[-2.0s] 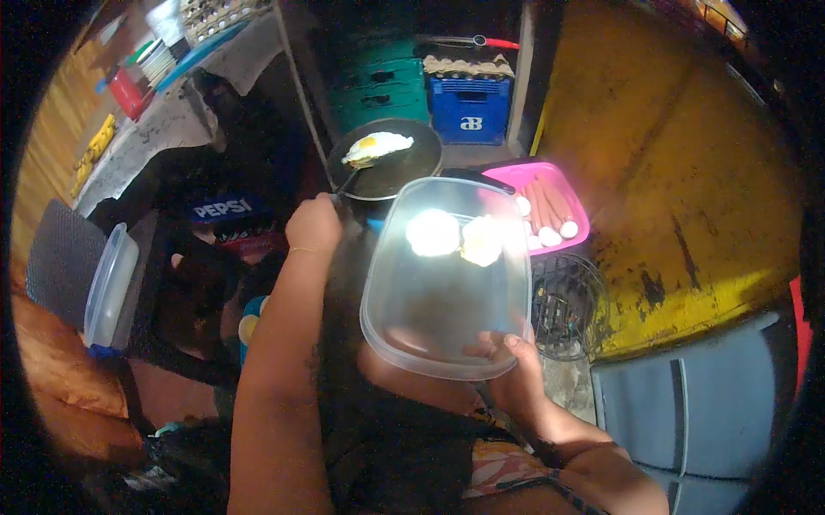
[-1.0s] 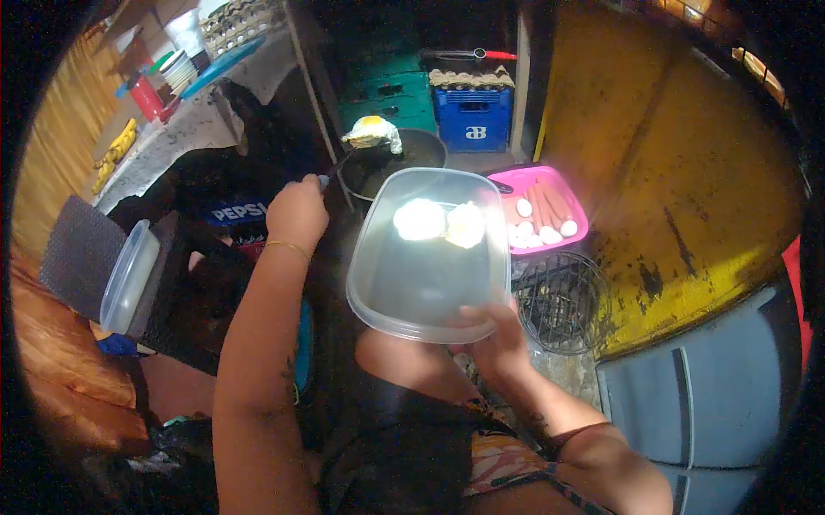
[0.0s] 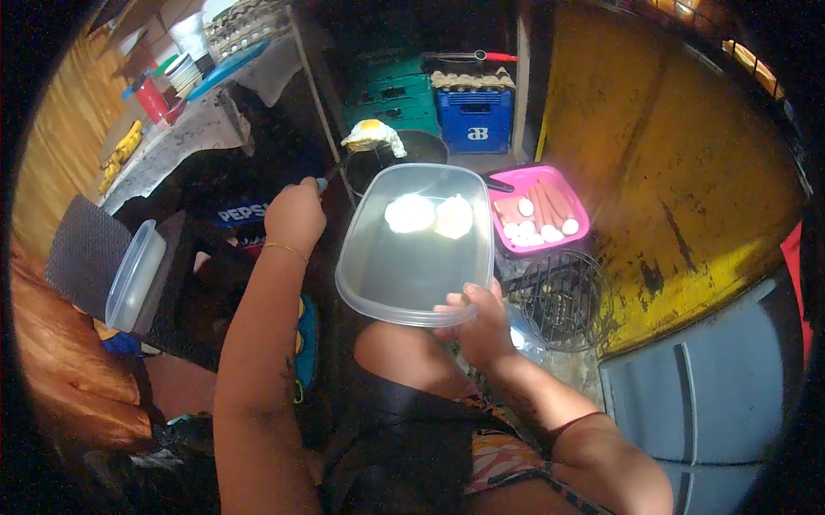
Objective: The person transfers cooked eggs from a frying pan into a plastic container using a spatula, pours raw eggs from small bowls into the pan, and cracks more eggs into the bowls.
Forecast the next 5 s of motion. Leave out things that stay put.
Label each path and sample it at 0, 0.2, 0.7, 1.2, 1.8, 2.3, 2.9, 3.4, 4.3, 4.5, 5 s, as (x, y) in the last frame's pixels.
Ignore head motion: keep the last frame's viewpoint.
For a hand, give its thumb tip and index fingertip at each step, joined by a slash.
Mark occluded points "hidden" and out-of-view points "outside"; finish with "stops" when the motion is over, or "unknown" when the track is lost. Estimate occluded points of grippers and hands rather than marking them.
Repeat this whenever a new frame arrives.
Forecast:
metal spatula: (336, 167) (340, 164) (348, 151) (383, 214) (386, 210) (381, 217) (354, 233) (328, 221) (311, 234) (274, 221) (190, 311)
clear plastic container: (415, 245) (413, 241) (402, 223) (410, 221) (411, 225) (416, 229) (414, 236) (402, 249) (399, 250) (396, 250) (337, 172)
fried egg: (374, 134) (375, 132) (400, 106) (439, 183) (440, 185) (442, 192) (433, 202) (399, 221) (398, 223) (385, 222) (289, 159)
left hand: (311, 202)/(309, 193) (313, 197)/(310, 189) (311, 193)/(309, 178) (329, 251)/(332, 233) (332, 249)/(342, 222) (337, 262)/(344, 238) (299, 286)/(308, 261) (294, 238)/(296, 229) (261, 278)/(267, 255) (245, 295)/(239, 268) (208, 372)/(198, 359)
right hand: (476, 286)/(467, 277) (470, 283)/(464, 276) (455, 262)/(455, 253) (460, 268)/(463, 254) (463, 274)/(468, 253) (461, 275)/(475, 256) (462, 284)/(464, 264) (452, 285)/(449, 272) (448, 283)/(445, 272) (448, 289)/(451, 277) (431, 139)/(390, 164)

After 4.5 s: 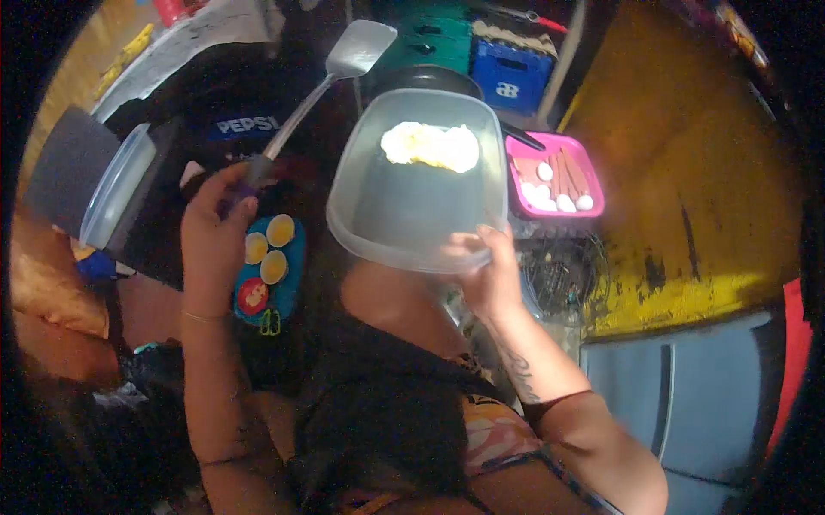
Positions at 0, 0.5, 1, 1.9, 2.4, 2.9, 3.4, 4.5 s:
metal spatula: (297, 118) (172, 221) (180, 273) (186, 293) (190, 303) (191, 299) (200, 303) (212, 290)
clear plastic container: (419, 180) (382, 70) outside (130, 202) (125, 198) (131, 191) stops
fried egg: (423, 144) (347, 43) (216, 106) (114, 202) (112, 202) (124, 181) hidden (147, 159)
left hand: (244, 202)/(243, 168) (184, 294)/(174, 278) (198, 332)/(187, 319) (204, 343)/(193, 333) (206, 343)/(198, 335) (206, 342)/(196, 333) (213, 351)/(202, 341) (224, 347)/(212, 334)
right hand: (483, 229)/(483, 218) (549, 56)/(480, 70) unknown

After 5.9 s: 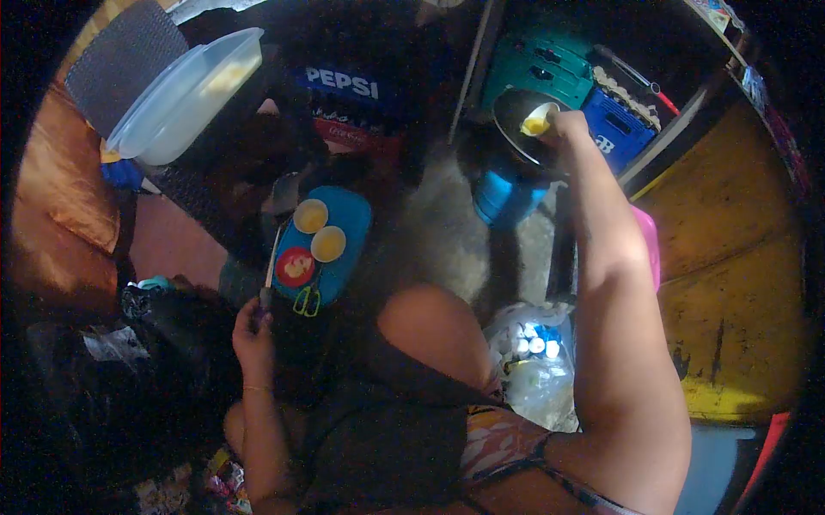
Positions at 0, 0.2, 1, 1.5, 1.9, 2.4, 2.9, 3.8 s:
metal spatula: (275, 251) (273, 255) (255, 260) (247, 272) (253, 269) (262, 270) (268, 271) (271, 268)
small white bowl: (540, 120) (541, 118) (405, 128) (349, 205) stops
left hand: (267, 317)/(256, 300) (266, 319)/(255, 301) (253, 324)/(241, 308) (247, 333)/(236, 317) (247, 339)/(236, 322) (253, 335)/(242, 318) (259, 332)/(249, 316) (260, 330)/(251, 313)
right hand: (548, 116)/(553, 118) (548, 113)/(560, 114) (423, 142)/(430, 133) (365, 221)/(370, 217) (390, 219)/(394, 219) (541, 185)/(521, 187) (531, 181)/(514, 179) (527, 181)/(511, 176)

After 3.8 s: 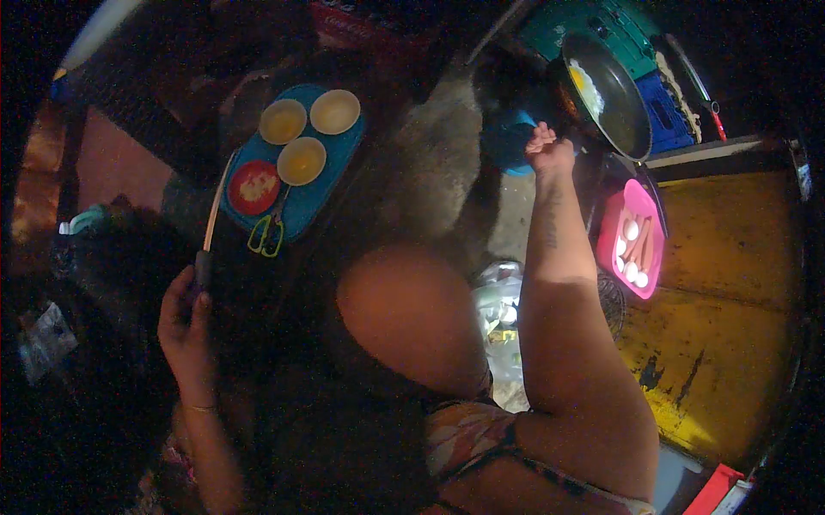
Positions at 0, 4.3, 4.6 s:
right hand: (561, 137)/(545, 126) (558, 135)/(557, 134) (452, 132)/(448, 131)

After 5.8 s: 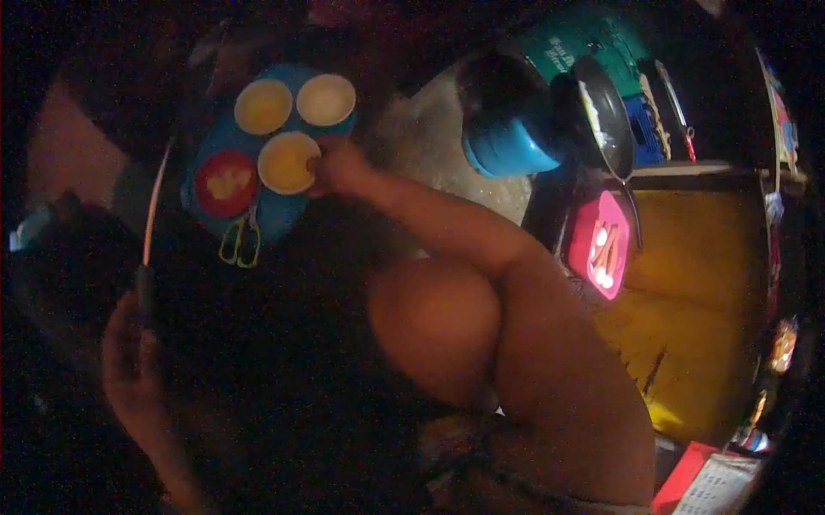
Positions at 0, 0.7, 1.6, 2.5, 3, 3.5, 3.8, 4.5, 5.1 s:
metal spatula: (155, 200) (211, 205) (205, 201) (203, 217) (191, 222) (197, 219) (173, 225) (172, 210) (210, 191)
small white bowl: (289, 162) (570, 115) (603, 103) (658, 87) (340, 143) (295, 161) stops
small white bowl: (263, 107) (263, 107) (263, 107) (263, 107) (263, 107) (263, 107) (268, 111) (296, 74) (636, 97)
left hand: (142, 333)/(125, 301) (195, 318)/(179, 284) (197, 320)/(179, 291) (199, 342)/(173, 311) (196, 347)/(171, 316) (197, 353)/(170, 320) (185, 346)/(157, 315) (174, 319)/(154, 290) (195, 282)/(181, 252)
right hand: (310, 164)/(308, 151) (589, 137)/(568, 118) (604, 100)/(606, 100) (646, 79)/(663, 92) (355, 163)/(354, 143) (312, 141)/(321, 115) (295, 90)/(295, 76) (330, 61)/(337, 60) (644, 116)/(647, 108)

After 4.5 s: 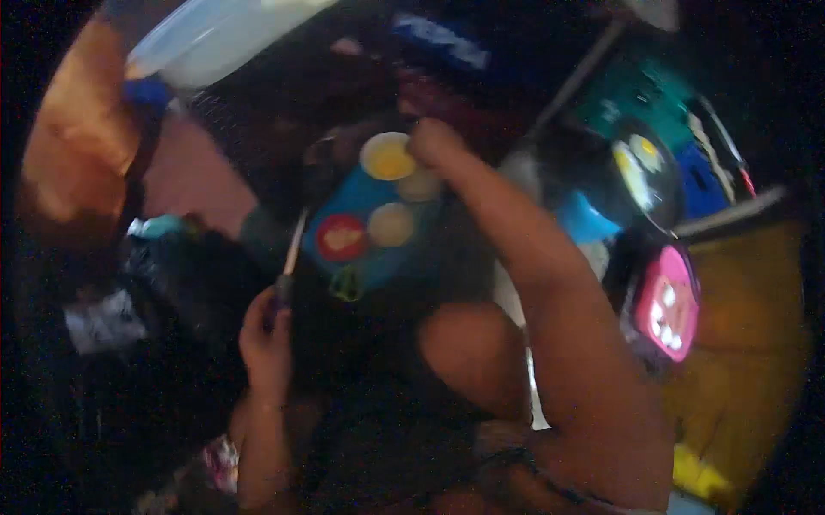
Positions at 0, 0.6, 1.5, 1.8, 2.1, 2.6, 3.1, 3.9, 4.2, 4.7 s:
metal spatula: (297, 242) (325, 235) (345, 236) (346, 236) (343, 237) (354, 217) (348, 215) (332, 179) (312, 78) (130, 70)
small white bowl: (389, 156) (665, 143) (696, 208) (700, 210) (703, 209) (698, 180) (628, 145) (367, 188) stops
left hand: (283, 313)/(273, 291) (305, 294)/(298, 273) (319, 302)/(312, 279) (319, 306)/(311, 283) (317, 307)/(308, 283) (325, 277)/(315, 255) (334, 260)/(327, 247) (318, 243)/(309, 228) (287, 212)/(269, 183) (80, 123)/(79, 114)
right hand: (414, 147)/(420, 145) (681, 160)/(683, 152) (710, 204)/(712, 198) (716, 196)/(714, 196) (709, 212)/(711, 198) (700, 179)/(704, 170) (651, 160)/(645, 153) (383, 177)/(385, 170) (379, 187)/(375, 176) (541, 285)/(540, 276)

